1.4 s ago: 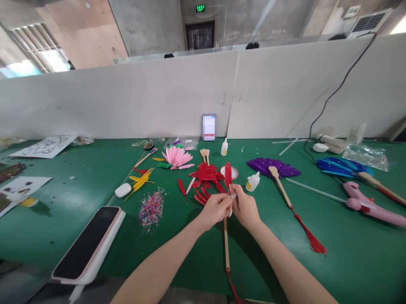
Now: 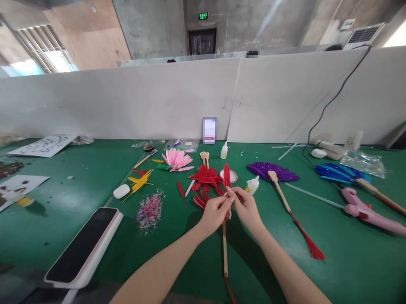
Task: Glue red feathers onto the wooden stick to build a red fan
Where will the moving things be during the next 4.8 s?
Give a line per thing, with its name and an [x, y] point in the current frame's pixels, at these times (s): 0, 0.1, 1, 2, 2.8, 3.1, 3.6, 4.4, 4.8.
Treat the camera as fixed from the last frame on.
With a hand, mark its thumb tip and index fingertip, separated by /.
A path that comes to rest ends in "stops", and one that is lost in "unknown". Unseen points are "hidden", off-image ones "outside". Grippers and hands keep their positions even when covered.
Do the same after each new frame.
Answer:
single red feather: [227, 178] [227, 178] [223, 179] [230, 183] [229, 180] [227, 179] [229, 181] [219, 190] [219, 192]
left hand: [233, 198]/[229, 215] [233, 198]/[229, 215] [231, 197]/[228, 213] [239, 206]/[235, 225] [234, 200]/[230, 217] [234, 200]/[230, 216] [218, 186]/[219, 196] [222, 187]/[221, 195] [223, 188]/[222, 196]
right hand: [229, 190]/[227, 196] [229, 192]/[227, 198] [230, 192]/[224, 193] [238, 189]/[231, 193] [232, 193]/[229, 197] [232, 192]/[226, 197] [226, 196]/[225, 200] [221, 208]/[216, 214] [221, 211]/[217, 217]

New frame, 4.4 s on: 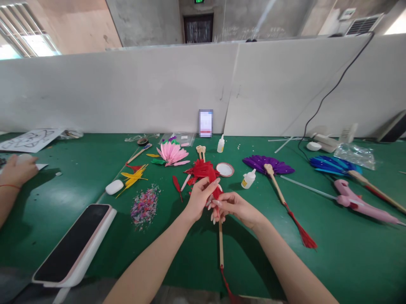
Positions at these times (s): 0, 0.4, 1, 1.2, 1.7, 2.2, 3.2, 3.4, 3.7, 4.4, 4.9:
single red feather: [214, 185] [215, 186] [215, 188] [213, 186] [214, 190] [213, 224] hidden hidden hidden hidden hidden
left hand: [218, 181]/[217, 189] [219, 182]/[218, 190] [219, 182]/[219, 190] [217, 180]/[215, 188] [216, 180]/[212, 189] [220, 227]/[216, 222] unknown
right hand: [217, 202]/[212, 209] [216, 206]/[212, 212] [218, 207]/[215, 210] [217, 213]/[210, 204] [215, 211]/[210, 202] [218, 249]/[216, 242] unknown

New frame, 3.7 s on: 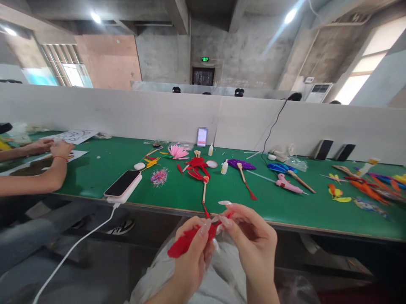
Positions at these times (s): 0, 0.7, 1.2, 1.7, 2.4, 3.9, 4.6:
single red feather: [190, 240] [198, 248] [198, 249] [191, 238] [193, 247] [197, 256] [195, 248]
left hand: [206, 222]/[205, 236] [217, 231]/[217, 253] [217, 232]/[221, 254] [210, 221]/[208, 229] [213, 223]/[212, 242] [211, 232]/[212, 250] [214, 227]/[215, 243]
right hand: [224, 219]/[224, 207] [236, 215]/[229, 208] [236, 213]/[229, 207] [225, 223]/[229, 203] [232, 212]/[226, 206] [237, 211]/[228, 211] [222, 199]/[216, 204]

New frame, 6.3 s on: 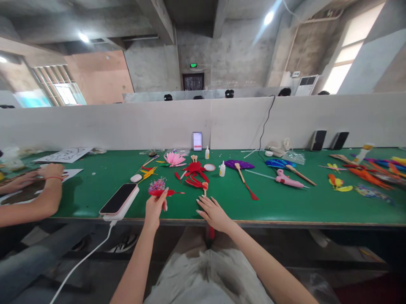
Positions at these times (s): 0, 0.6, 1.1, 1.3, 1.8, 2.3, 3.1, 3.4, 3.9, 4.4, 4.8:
single red feather: [164, 193] [195, 176] [198, 184] [197, 185] [196, 185] [197, 185] [197, 186] [198, 184] stops
left hand: [168, 191]/[166, 202] [202, 177]/[198, 182] [201, 182]/[196, 187] [202, 183]/[196, 187] [190, 177]/[193, 185] [194, 179]/[194, 184] [197, 182]/[197, 182] [199, 179]/[197, 181] [195, 181]/[196, 180] [193, 181]/[196, 178] [192, 176]/[193, 178]
right hand: [199, 212]/[196, 201] [207, 200]/[212, 186] [204, 201]/[208, 188] [204, 201]/[208, 188] [206, 200]/[207, 189] [206, 201]/[207, 189] stops

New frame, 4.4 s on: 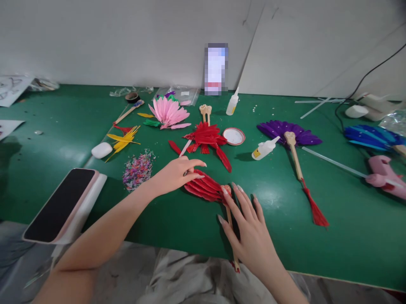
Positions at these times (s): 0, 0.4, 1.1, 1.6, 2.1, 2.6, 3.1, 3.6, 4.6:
left hand: [200, 175]/[205, 168] [197, 169]/[200, 165] [200, 170]/[203, 169] [217, 181]/[218, 169] [212, 174]/[211, 166] [214, 180]/[211, 180] [213, 185]/[213, 186] [206, 176]/[207, 179] [213, 182]/[215, 184]

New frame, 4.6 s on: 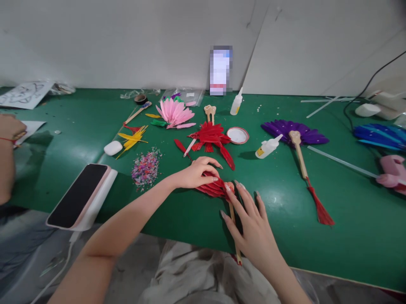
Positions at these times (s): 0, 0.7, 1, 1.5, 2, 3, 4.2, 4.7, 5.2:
left hand: [216, 178]/[219, 180] [203, 160]/[206, 161] [206, 164]/[201, 167] [206, 168]/[199, 170] [200, 162]/[197, 170] [202, 166]/[201, 170] [199, 164]/[198, 168] [202, 168]/[201, 171] [201, 167]/[199, 170]

